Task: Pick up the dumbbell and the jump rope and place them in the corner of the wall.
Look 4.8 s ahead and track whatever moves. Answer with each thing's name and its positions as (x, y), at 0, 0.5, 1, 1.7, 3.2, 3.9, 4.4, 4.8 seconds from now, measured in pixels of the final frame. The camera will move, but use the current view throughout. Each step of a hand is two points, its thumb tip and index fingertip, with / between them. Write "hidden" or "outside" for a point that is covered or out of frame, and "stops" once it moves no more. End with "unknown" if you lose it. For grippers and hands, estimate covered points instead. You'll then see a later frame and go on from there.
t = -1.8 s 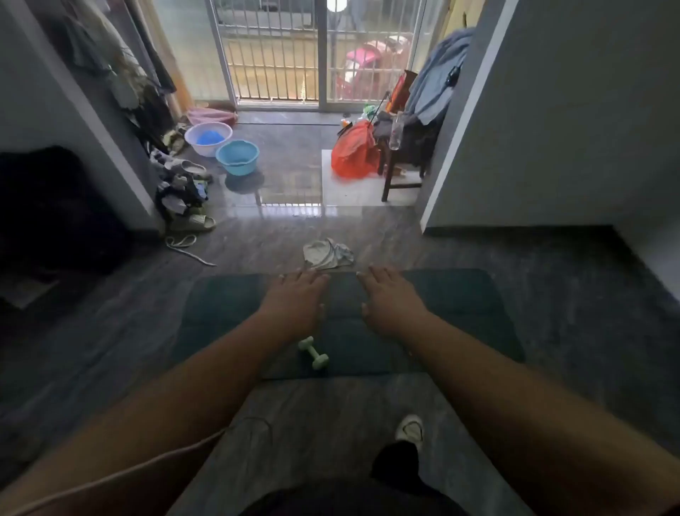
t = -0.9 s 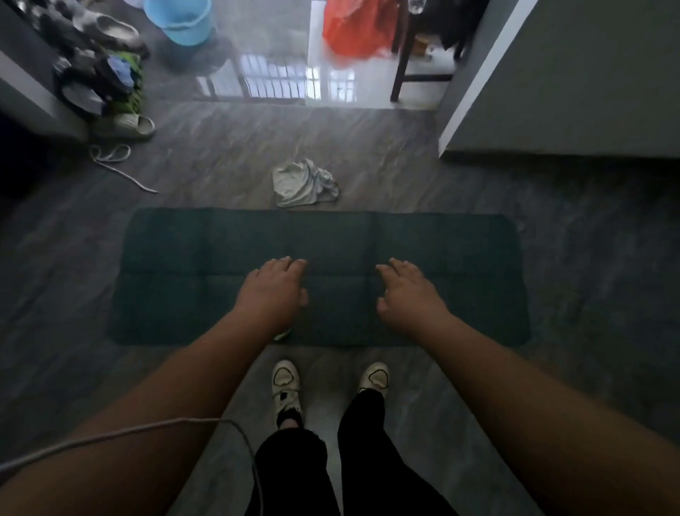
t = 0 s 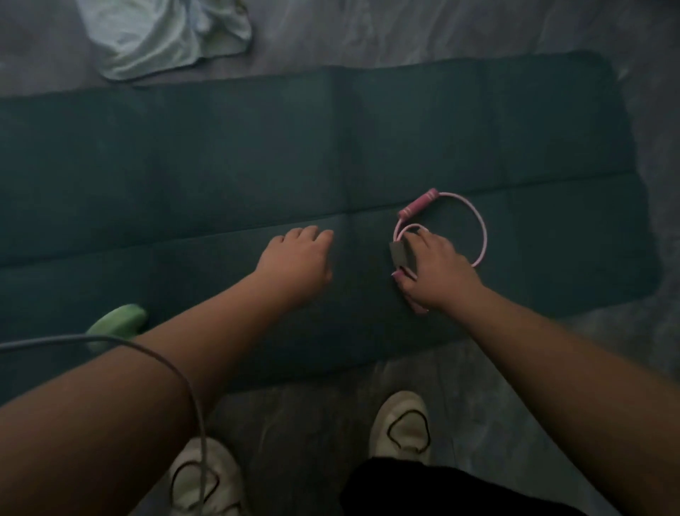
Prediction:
light green dumbbell: (119, 327) (119, 327) (119, 327) (119, 327) (137, 361) (141, 330) hidden hidden
pink jump rope: (436, 243) (433, 244) (401, 268) (373, 299) (79, 354) (139, 299) hidden hidden
left hand: (327, 262)/(329, 228) (355, 280)/(358, 250) (326, 287)/(331, 256) (299, 287)/(308, 253) (111, 350)/(113, 353) (149, 317)/(146, 317) unknown
right hand: (399, 274)/(410, 235) (399, 279)/(417, 245) (388, 275)/(398, 240) (382, 281)/(388, 271) (152, 322)/(161, 311) (210, 300)/(209, 276) unknown

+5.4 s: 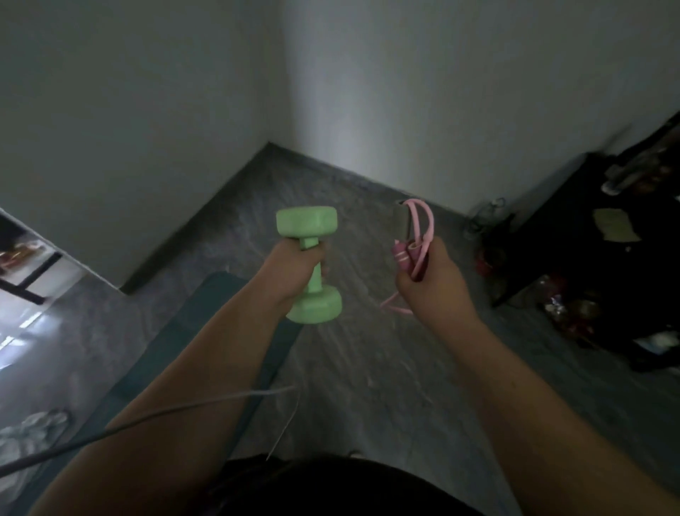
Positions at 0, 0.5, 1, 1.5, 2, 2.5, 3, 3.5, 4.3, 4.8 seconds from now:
light green dumbbell: (311, 266) (338, 147) (338, 78) (348, 92) (343, 168) (343, 183) (345, 184) stops
pink jump rope: (412, 250) (414, 138) (404, 76) (390, 88) (371, 170) (370, 195) stops
left hand: (323, 250)/(325, 257) (348, 136)/(348, 140) (344, 73)/(346, 71) (353, 90)/(353, 88) (346, 166)/(344, 165) (345, 179)/(344, 183) (347, 180)/(344, 185) (348, 180)/(346, 187) (345, 104)/(345, 102) (318, 17)/(314, 11)
right hand: (396, 263)/(408, 254) (405, 147)/(412, 136) (397, 73)/(403, 73) (387, 90)/(389, 88) (368, 170)/(372, 171) (369, 196)/(371, 193) (369, 198)/(371, 189) (369, 197)/(368, 189) (364, 109)/(366, 104) (343, 11)/outside

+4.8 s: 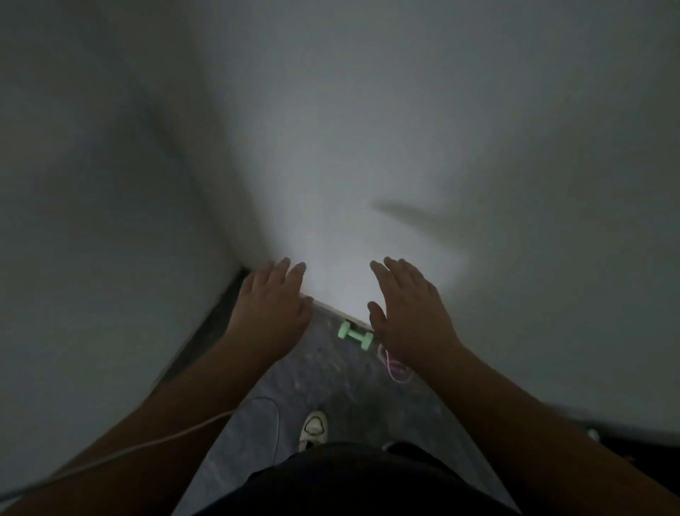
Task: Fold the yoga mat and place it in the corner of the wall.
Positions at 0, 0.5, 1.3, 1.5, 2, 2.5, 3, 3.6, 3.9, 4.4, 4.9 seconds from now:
left hand: (307, 299)/(299, 267) outside unknown
right hand: (370, 301)/(377, 260) outside/(218, 469) unknown

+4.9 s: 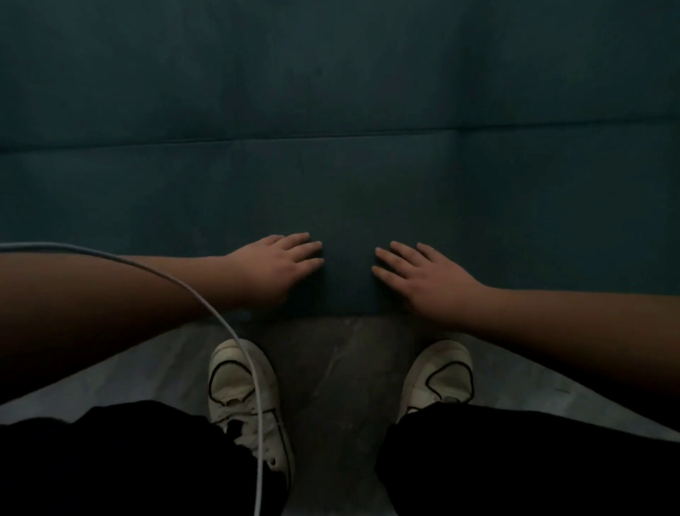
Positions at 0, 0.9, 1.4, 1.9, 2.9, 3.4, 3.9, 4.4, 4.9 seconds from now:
green yoga mat: (329, 138) (310, 136) (281, 105) (310, 60) (302, 77) (312, 78) (349, 110) (349, 110) (450, 105)
left hand: (293, 284)/(327, 254) (311, 301)/(320, 262) (265, 190)/(259, 180) outside (277, 114)/(276, 65) (284, 51)/outside outside outside (635, 75)/(654, 21)
right hand: (404, 297)/(376, 265) (405, 295)/(378, 269) (437, 176)/(426, 169) outside (377, 103)/(366, 56) (383, 75)/(380, 16) outside outside outside

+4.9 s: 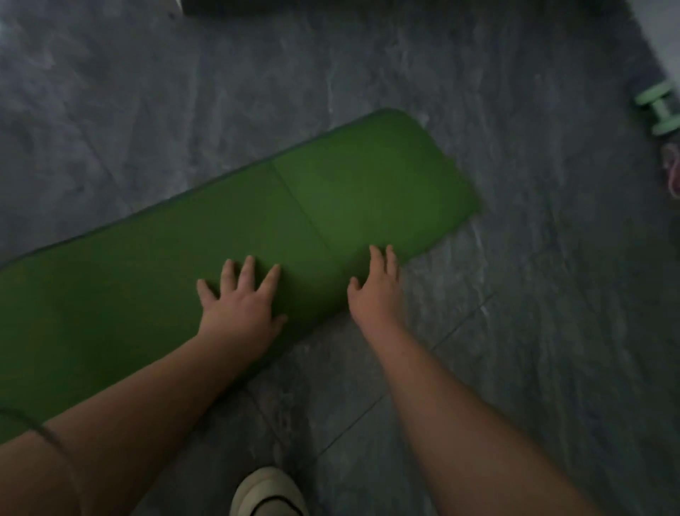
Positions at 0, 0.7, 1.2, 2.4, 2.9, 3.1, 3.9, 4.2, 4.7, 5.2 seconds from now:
green yoga mat: (218, 271) (221, 267) (111, 354) (96, 352) (83, 354) (61, 341) outside outside outside (134, 312)
left hand: (287, 310)/(276, 259) (219, 365)/(231, 313) (137, 429)/(122, 365) (130, 445)/(103, 388) (94, 493)/(81, 423) outside unknown
right hand: (354, 279)/(376, 247) (367, 255)/(385, 232) (312, 349)/(306, 322) (202, 409)/(166, 372) (190, 412)/(152, 385) (85, 418)/(46, 384) unknown

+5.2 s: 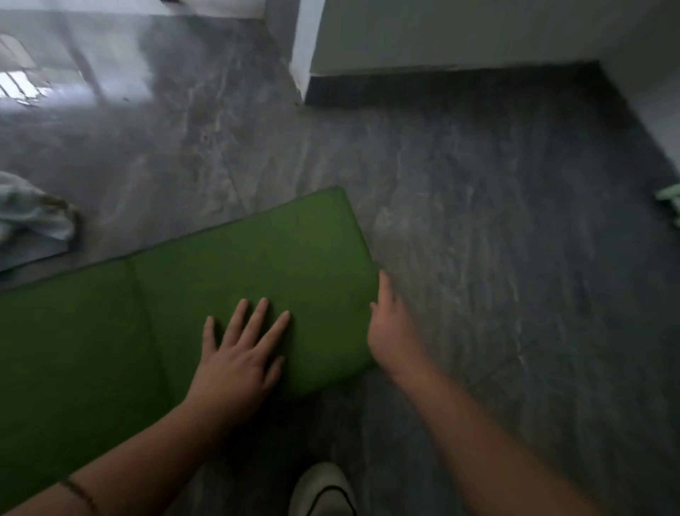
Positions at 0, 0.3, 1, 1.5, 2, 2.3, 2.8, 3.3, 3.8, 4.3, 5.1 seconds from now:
green yoga mat: (202, 319) (184, 335) outside outside outside outside outside outside outside outside (104, 188)
left hand: (282, 358)/(284, 313) (267, 358)/(264, 322) outside outside outside outside outside outside outside outside (23, 197)/outside
right hand: (376, 305)/(387, 272) (366, 309)/(376, 278) outside outside outside/(3, 400) (43, 440)/(57, 382) (31, 451)/(43, 385) outside outside outside (228, 241)/(230, 153)

